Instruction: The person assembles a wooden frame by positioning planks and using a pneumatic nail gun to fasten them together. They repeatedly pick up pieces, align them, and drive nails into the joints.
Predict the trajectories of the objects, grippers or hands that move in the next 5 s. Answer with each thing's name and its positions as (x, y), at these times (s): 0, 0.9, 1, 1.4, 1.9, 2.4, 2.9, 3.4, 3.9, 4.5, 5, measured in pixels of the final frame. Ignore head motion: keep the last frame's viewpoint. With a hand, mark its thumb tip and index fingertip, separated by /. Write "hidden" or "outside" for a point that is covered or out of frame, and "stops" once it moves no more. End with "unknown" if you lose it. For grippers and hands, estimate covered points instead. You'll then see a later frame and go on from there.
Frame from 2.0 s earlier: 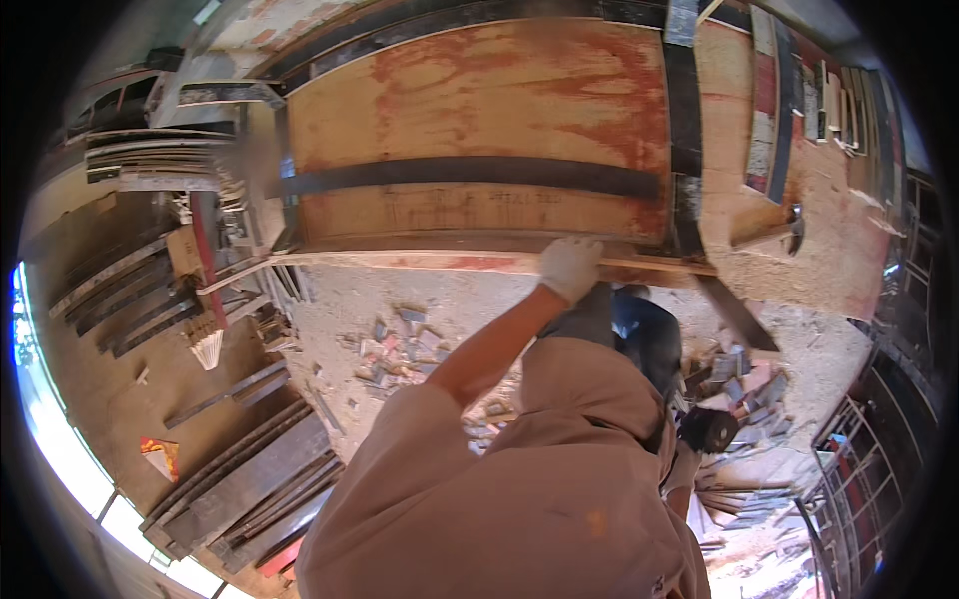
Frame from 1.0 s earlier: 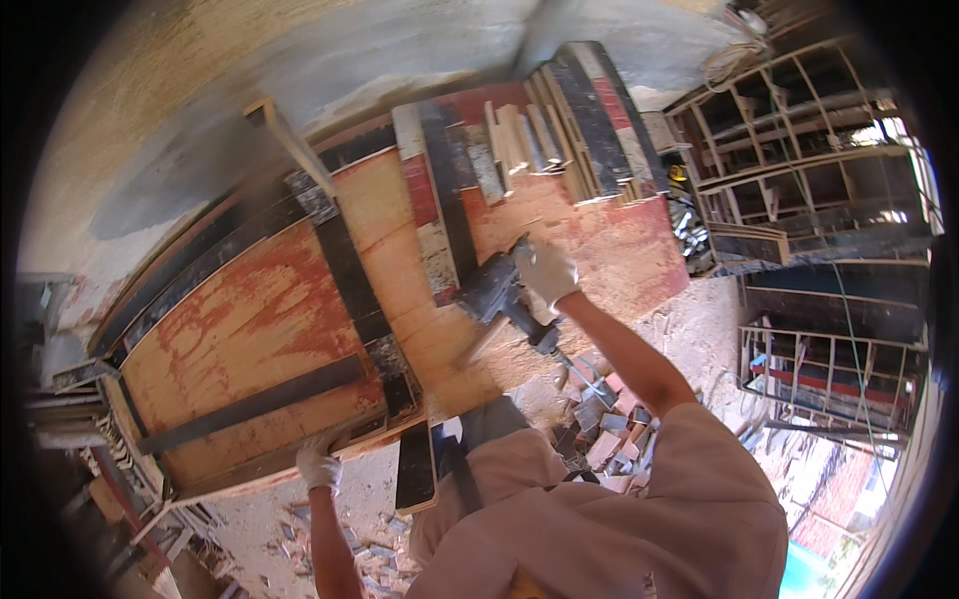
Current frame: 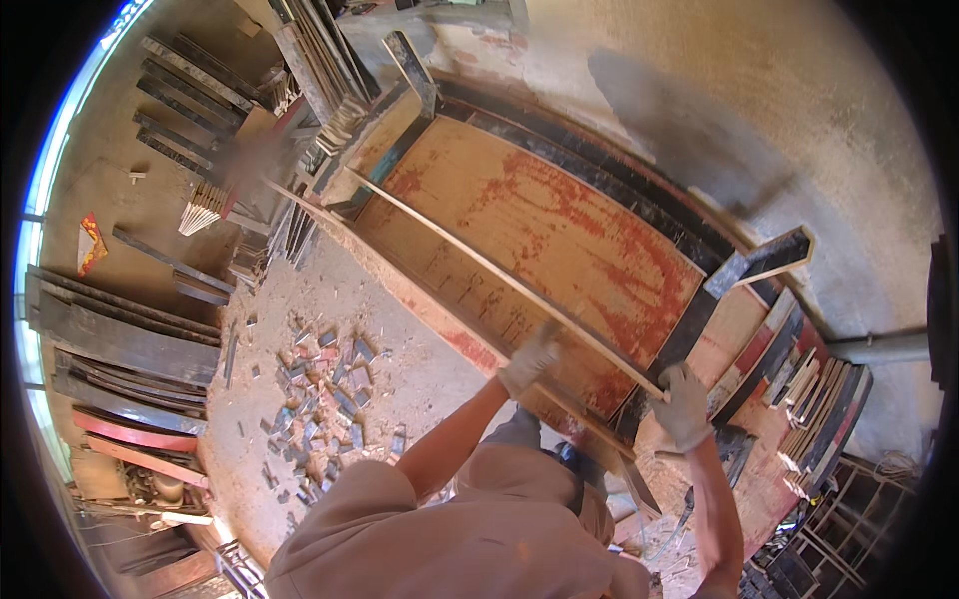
black pneumatic nail gun: (722, 457) (722, 457) (722, 457) (722, 457) (722, 457) (722, 457) (722, 457) (722, 457) (724, 457) (765, 436) (872, 299)
long dark plank: (506, 279) (637, 120) (640, 118) (658, 123) (641, 125) (633, 119) (702, 139) (696, 140) (681, 135) (678, 128) (690, 134)
left hand: (566, 350)/(562, 320) (606, 94)/(607, 96) (612, 91)/(613, 95) (627, 99)/(626, 104) (596, 88)/(599, 90) (587, 80)/(593, 87) (716, 158)/(698, 152) (786, 219)/(782, 213) (788, 220)/(785, 215) (795, 226)/(789, 223) (798, 228)/(792, 227)
right hand: (654, 394)/(664, 380) (821, 320)/(817, 314) (821, 303)/(815, 294) (817, 262)/(812, 259) (798, 247)/(798, 258) (804, 245)/(796, 245) (801, 244)/(797, 245) (803, 246)/(804, 242) (706, 463)/(735, 465) (753, 432)/(752, 438) (856, 321)/(860, 326)

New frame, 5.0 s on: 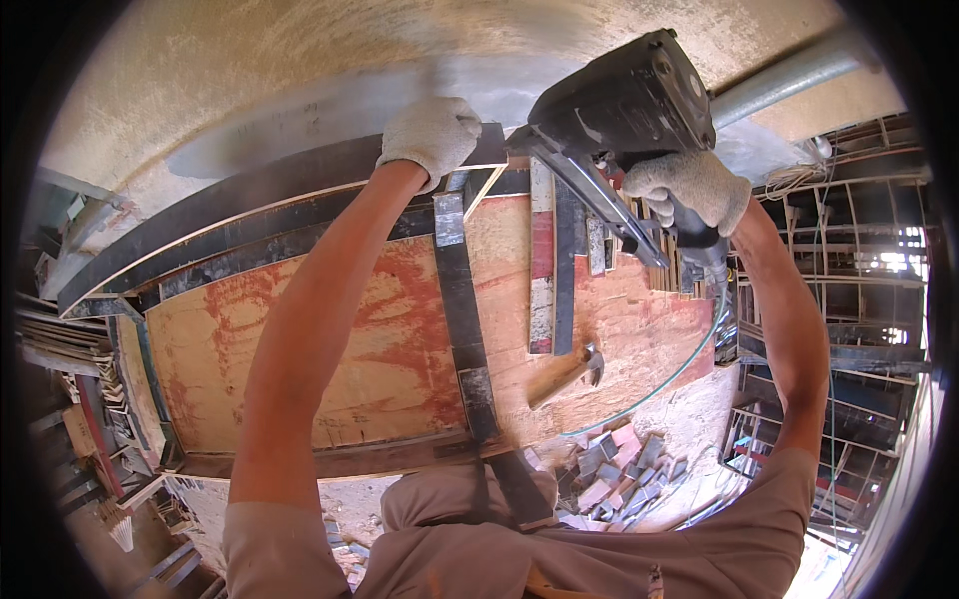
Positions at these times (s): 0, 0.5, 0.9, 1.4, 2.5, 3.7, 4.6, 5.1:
black pneumatic nail gun: (637, 142) (628, 132) (624, 122) (620, 112) (607, 135) (555, 509) (494, 533) (476, 518)
long dark plank: (255, 189) (259, 186) (259, 190) (259, 188) (256, 187) (245, 150) stops
short white and red wood block: (596, 247) (596, 247) (596, 247) (596, 247) (596, 247) (596, 247) (523, 297) (480, 188)
left hand: (472, 124)/(468, 125) (471, 126)/(470, 126) (471, 123)/(470, 124) (470, 124)/(469, 124) (463, 122)/(464, 123) (566, 216)/(569, 196) (538, 280)/(537, 272) (492, 204)/(492, 195)
right hand: (628, 189)/(639, 190) (627, 166)/(633, 174) (622, 169)/(632, 166) (622, 148)/(632, 151) (583, 133)/(573, 143) (542, 518)/(541, 514) (469, 544)/(469, 540) (460, 536)/(474, 522)

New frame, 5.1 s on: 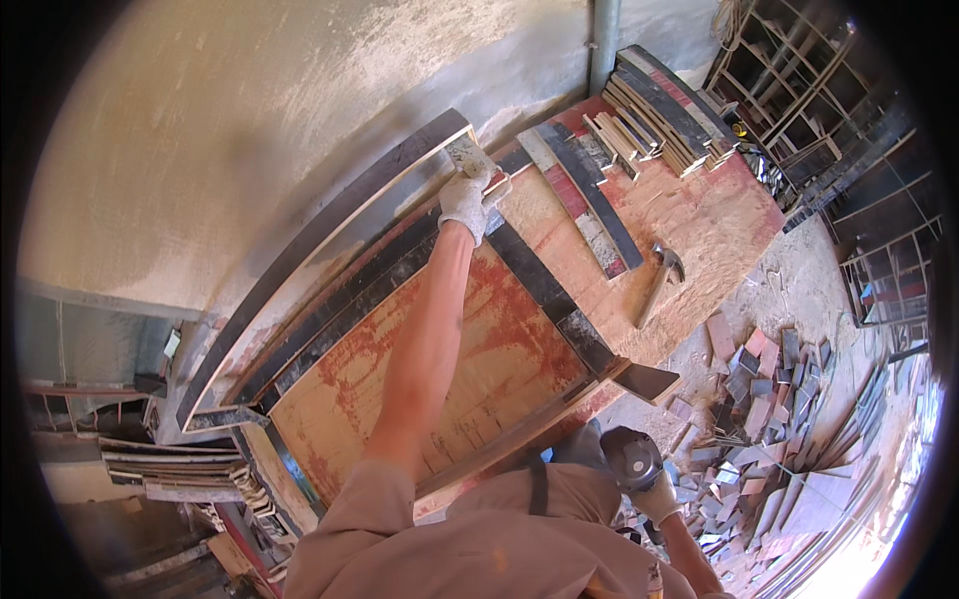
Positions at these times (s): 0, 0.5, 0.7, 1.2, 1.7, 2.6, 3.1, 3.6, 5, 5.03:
black pneumatic nail gun: (632, 461) (563, 319) (528, 258) (505, 213) (495, 211) (485, 211) (486, 211) (591, 232) (506, 78) (507, 77)
long dark plank: (292, 252) (292, 252) (292, 252) (292, 252) (364, 169) (362, 170) (369, 176) (295, 262) (315, 258) (316, 258)
left hand: (489, 167)/(486, 163) (487, 168)/(487, 164) (477, 172)/(477, 168) (483, 171)/(483, 174) (439, 165)/(445, 111) (441, 168)/(437, 105) (443, 171)/(432, 107) (454, 167)/(435, 102) (431, 147)/(457, 157) (431, 147)/(456, 158)
right hand: (621, 484)/(630, 464) (548, 344)/(544, 320) (527, 267)/(518, 263) (493, 219)/(502, 238) (489, 221)/(486, 230) (491, 219)/(482, 222) (496, 218)/(482, 211) (586, 230)/(567, 215) (513, 105)/(508, 107) (512, 105)/(508, 107)

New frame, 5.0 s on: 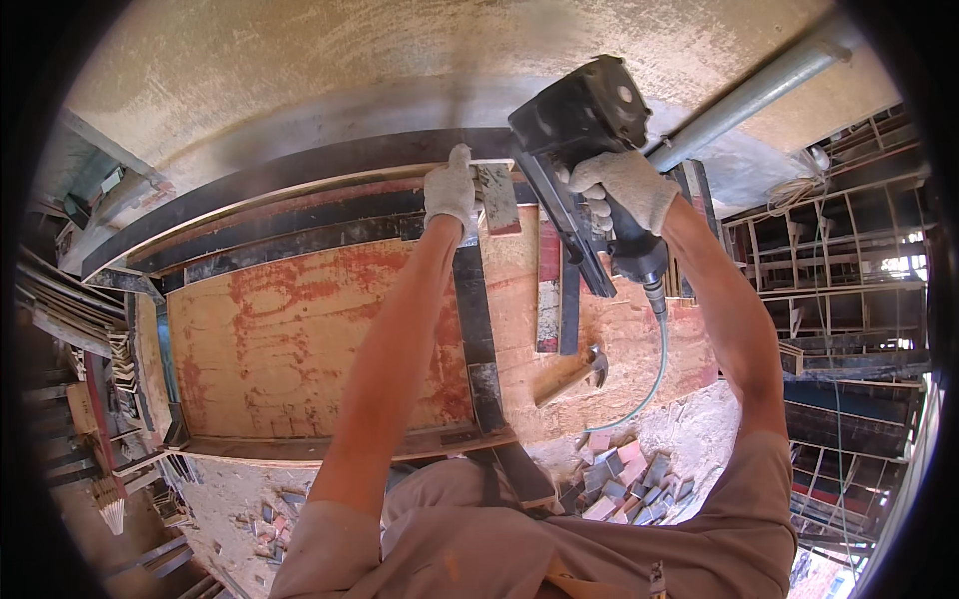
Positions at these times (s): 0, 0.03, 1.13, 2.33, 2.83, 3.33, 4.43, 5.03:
black pneumatic nail gun: (592, 153) (595, 152) (583, 513) (580, 513) (566, 519) (583, 494) (575, 447) (583, 444)
long dark plank: (285, 171) (285, 171) (258, 162) stops
medium-length black plank: (569, 292) (569, 292) (569, 292) (493, 345) (484, 348) (448, 430) (490, 336) (502, 333)
left hand: (465, 146)/(480, 169) (464, 147)/(479, 170) (559, 329)/(530, 313) (510, 350)/(508, 368) (498, 347)/(504, 360) (417, 435)/(468, 431) (488, 265)/(454, 235) (500, 269)/(469, 241)
right hand: (578, 183)/(571, 180) (578, 183)/(572, 180) (564, 519)/(563, 521) (563, 524)/(565, 527) (547, 541)/(551, 541) (565, 504)/(567, 503) (563, 463)/(571, 464) (577, 458)/(579, 458)

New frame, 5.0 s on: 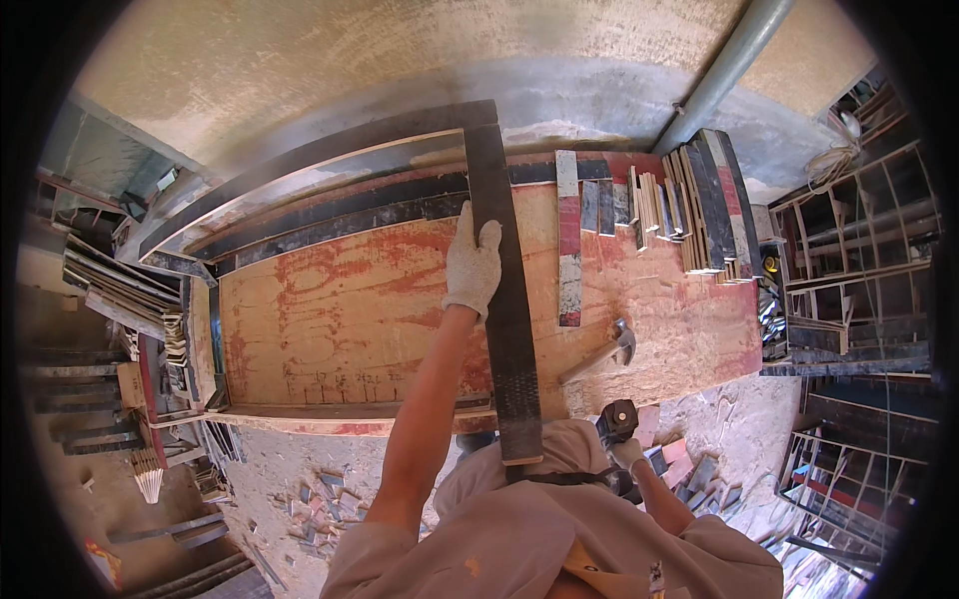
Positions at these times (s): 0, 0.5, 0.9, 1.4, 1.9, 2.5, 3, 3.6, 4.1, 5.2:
black pneumatic nail gun: (617, 431) (637, 397) (640, 270) (578, 126) (553, 114) (690, 287) (604, 503) (551, 457) (547, 446) (526, 471)
medium-length black plank: (505, 288) (507, 288) (509, 286) (509, 285) (510, 287) (503, 302) (505, 327) (512, 331) (513, 334) (513, 316)
left hand: (493, 221)/(468, 201) (497, 223)/(470, 203) (496, 225)/(474, 201) (493, 226)/(474, 201) (498, 225)/(478, 204) (506, 366)/(533, 359) (508, 371)/(546, 392) (500, 361)/(546, 383) (509, 367)/(549, 388) (508, 356)/(547, 377)
right hand: (610, 445)/(613, 447) (623, 409)/(626, 404) (624, 289)/(622, 288) (566, 150)/(569, 153) (548, 137)/(557, 138) (670, 308)/(683, 326) (569, 507)/(569, 510) (523, 466)/(528, 458) (520, 461)/(523, 447) (503, 484)/(503, 477)

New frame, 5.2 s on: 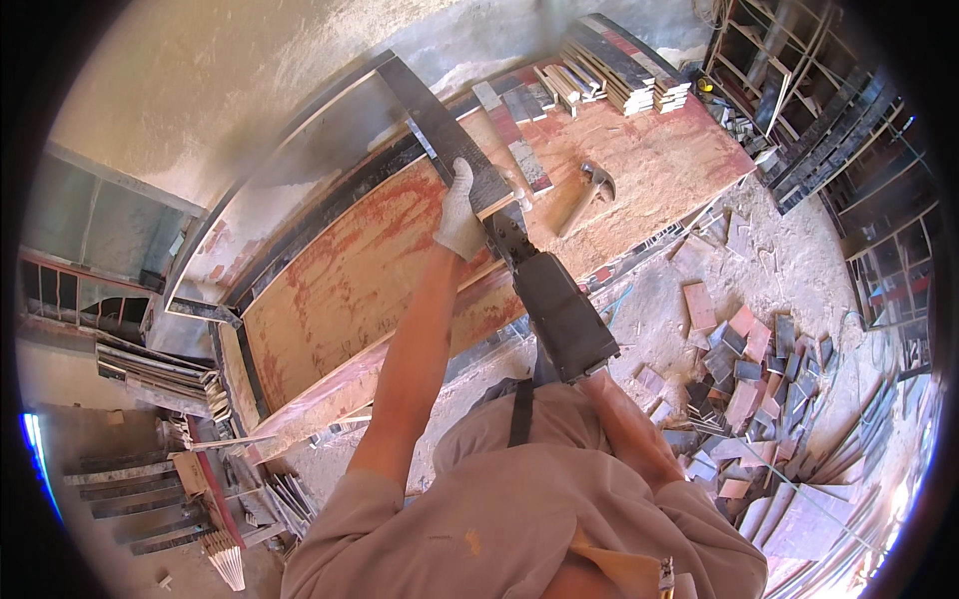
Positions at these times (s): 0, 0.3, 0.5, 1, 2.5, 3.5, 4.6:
black pneumatic nail gun: (554, 302) (558, 308) (574, 321) (607, 146) (424, 19) (683, 386) (666, 423)
medium-length black plank: (444, 130) (442, 129) (435, 129) (450, 138) (460, 141) (409, 121) (409, 121)
left hand: (455, 161)/(505, 174) (455, 161)/(507, 174) (456, 163)/(506, 173) (429, 109)/(436, 115) (436, 96)/(427, 118) (543, 140)/(518, 148) (539, 174)/(516, 188)
right hand: (540, 335)/(531, 317) (543, 333)/(536, 317) (556, 339)/(551, 314) (592, 181)/(588, 167) (428, 33)/(430, 34) (671, 388)/(671, 391) (642, 414)/(640, 423)

